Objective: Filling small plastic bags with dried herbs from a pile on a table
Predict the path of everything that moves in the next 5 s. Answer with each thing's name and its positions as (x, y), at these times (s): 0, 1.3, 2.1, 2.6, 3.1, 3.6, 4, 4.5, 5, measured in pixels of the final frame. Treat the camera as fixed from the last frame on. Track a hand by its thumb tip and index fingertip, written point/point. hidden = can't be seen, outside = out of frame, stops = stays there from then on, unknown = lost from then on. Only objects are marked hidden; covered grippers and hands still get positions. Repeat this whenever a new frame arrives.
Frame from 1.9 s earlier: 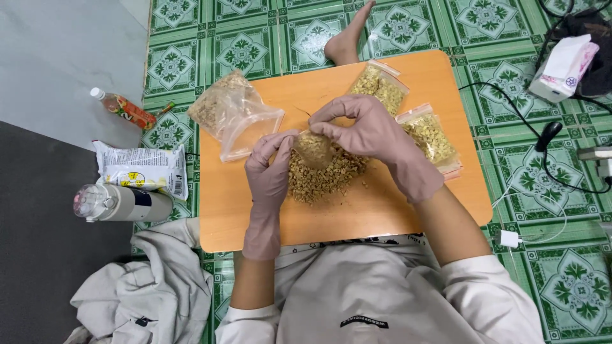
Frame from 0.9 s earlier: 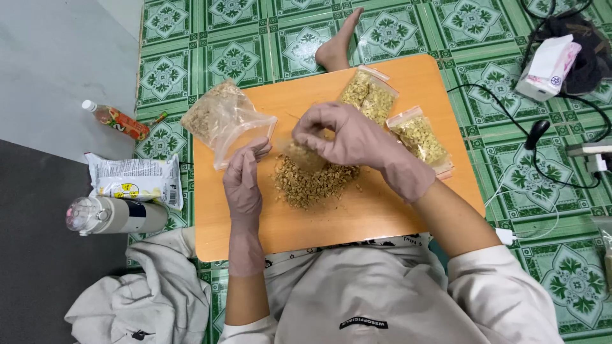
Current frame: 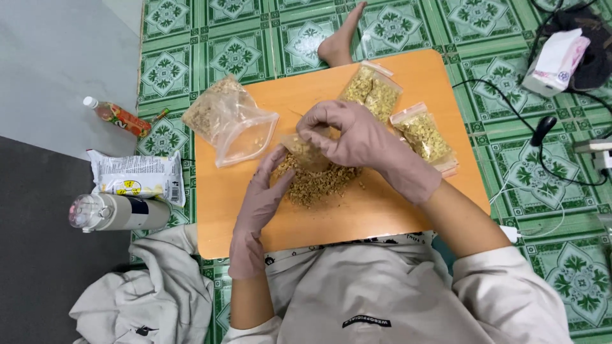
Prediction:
small clear zip bag: (305, 151) (314, 146) (315, 146) (313, 145) (312, 134) (311, 132) (310, 139) (314, 146) (314, 139)
left hand: (295, 172)/(283, 145) (351, 241)/(306, 182) (300, 151)/(294, 144) (301, 145)/(302, 146) (300, 145)/(297, 140) (304, 148)/(301, 145) (305, 153)/(300, 152) (307, 156)/(304, 161) (302, 151)/(298, 152)
right hand: (307, 134)/(304, 133) (327, 143)/(328, 133) (331, 139)/(329, 130) (332, 140)/(336, 133) (333, 137)/(332, 129) (327, 143)/(328, 133) (329, 144)/(332, 138) (332, 148)/(335, 143) (334, 141)/(337, 135)

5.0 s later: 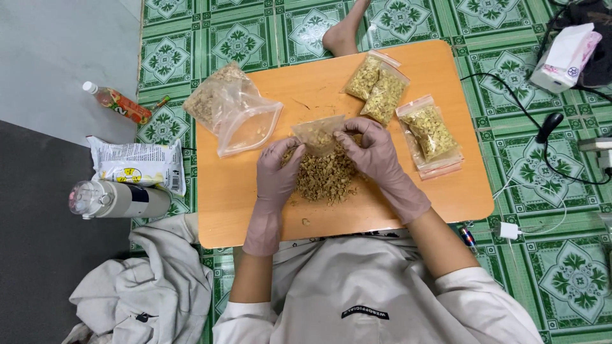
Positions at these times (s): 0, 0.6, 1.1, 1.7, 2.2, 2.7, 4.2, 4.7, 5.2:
left hand: (305, 146)/(301, 147) (301, 145)/(299, 148) (299, 141)/(298, 140) (304, 142)/(304, 139) (292, 137)/(289, 129) (293, 132)/(290, 123) (303, 144)/(302, 144) (303, 138)/(301, 121) (300, 136)/(299, 130)
right hand: (337, 137)/(341, 131) (342, 132)/(342, 127) (331, 134)/(333, 127) (329, 131)/(328, 126) (328, 123)/(329, 116) (338, 124)/(338, 119) (334, 133)/(337, 129) (325, 136)/(330, 129) (335, 127)/(335, 122)

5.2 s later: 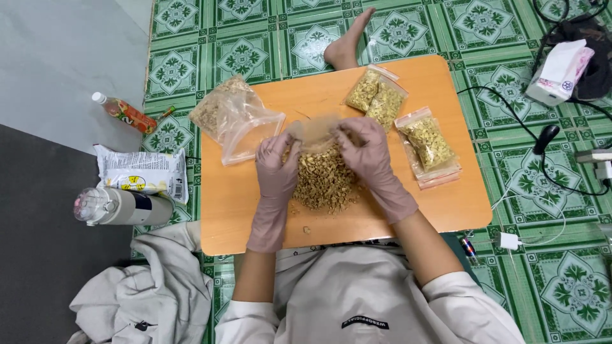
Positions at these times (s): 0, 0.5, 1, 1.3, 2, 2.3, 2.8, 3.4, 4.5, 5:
small clear zip bag: (314, 133) (315, 120) (311, 127) (320, 132) (320, 124) (331, 135) (323, 132) (423, 132) hidden (428, 162)
left hand: (302, 142)/(301, 136) (301, 141)/(296, 123) (310, 145)/(310, 144) (304, 145)/(304, 142) (305, 144)/(302, 148) (316, 148)/(315, 147) (305, 147)/(302, 145) (406, 161)/(400, 164) (402, 219)/(398, 184) (271, 150)/(260, 139)
right hand: (336, 134)/(336, 128) (337, 129)/(339, 123) (335, 138)/(337, 132) (339, 138)/(336, 133) (342, 132)/(342, 126) (329, 141)/(335, 135) (347, 151)/(347, 146) (430, 139)/(438, 123) (428, 151)/(447, 123) (425, 156)/(449, 134)

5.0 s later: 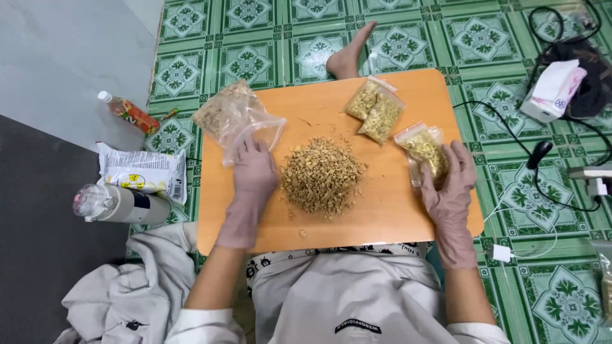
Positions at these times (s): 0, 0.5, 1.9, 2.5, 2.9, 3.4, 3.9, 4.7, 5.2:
small clear zip bag with a few herbs: hidden hidden (328, 173) (336, 180) (335, 182) (335, 162) (340, 150) (334, 165) (324, 160)
left hand: (270, 156)/(260, 144) (258, 132)/(240, 128) (326, 173)/(328, 158) (345, 192)/(339, 175) (347, 190)/(342, 176) (336, 172)/(337, 176) (332, 162)/(325, 176) (326, 172)/(318, 176) (350, 203)/(327, 116)
right hand: (421, 166)/(443, 145) (426, 164)/(440, 148) (335, 176)/(334, 167) (350, 177)/(339, 173) (347, 179)/(338, 175) (342, 175)/(341, 171) (343, 161)/(338, 158) (349, 173)/(358, 183) (337, 166)/(357, 174)

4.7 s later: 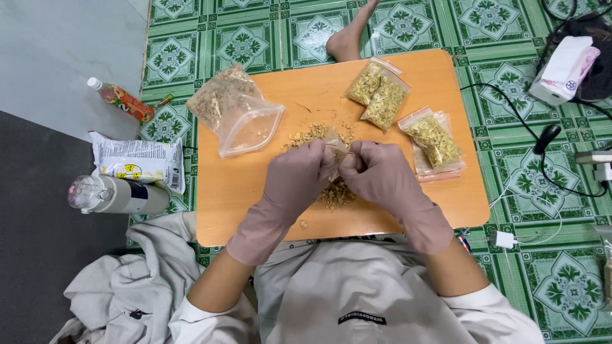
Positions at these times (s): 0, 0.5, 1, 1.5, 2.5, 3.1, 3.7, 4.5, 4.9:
small clear zip bag with a few herbs: (336, 153) (326, 148) (312, 142) (302, 144) (350, 143) (329, 145) (316, 132) stops
left hand: (327, 160)/(319, 164) (353, 192)/(328, 100) (342, 151)/(322, 121) (298, 175)/(294, 129) (331, 132)/(328, 121) (320, 123)/(313, 110) (276, 120)/(300, 78) (299, 135)/(293, 121) (297, 137)/(287, 117)
right hand: (351, 160)/(360, 171) (339, 154)/(361, 162) (326, 153)/(333, 137) (320, 147)/(330, 148) (312, 296)/(297, 268) (366, 168)/(362, 131) (331, 140)/(330, 135) (340, 117)/(339, 112) (340, 122)/(342, 115)

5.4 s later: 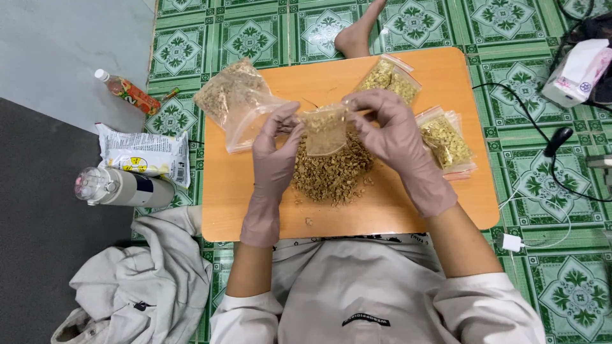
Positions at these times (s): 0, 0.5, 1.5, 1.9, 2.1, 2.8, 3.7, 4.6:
small clear zip bag with a few herbs: (324, 129) (328, 125) (326, 128) (325, 129) (327, 131) (323, 124) (329, 121) (325, 112)
left hand: (304, 131)/(295, 103) (299, 130)/(296, 106) (303, 127)/(302, 122) (303, 128)/(303, 124) (310, 137)/(308, 130) (304, 136)/(302, 121) (311, 141)/(310, 123) (307, 142)/(300, 111)
right hand: (348, 113)/(349, 106) (353, 112)/(354, 107) (355, 123)/(351, 113) (354, 131)/(350, 118) (351, 135)/(352, 122) (347, 135)/(348, 120) (349, 141)/(346, 132) (344, 132)/(346, 118)

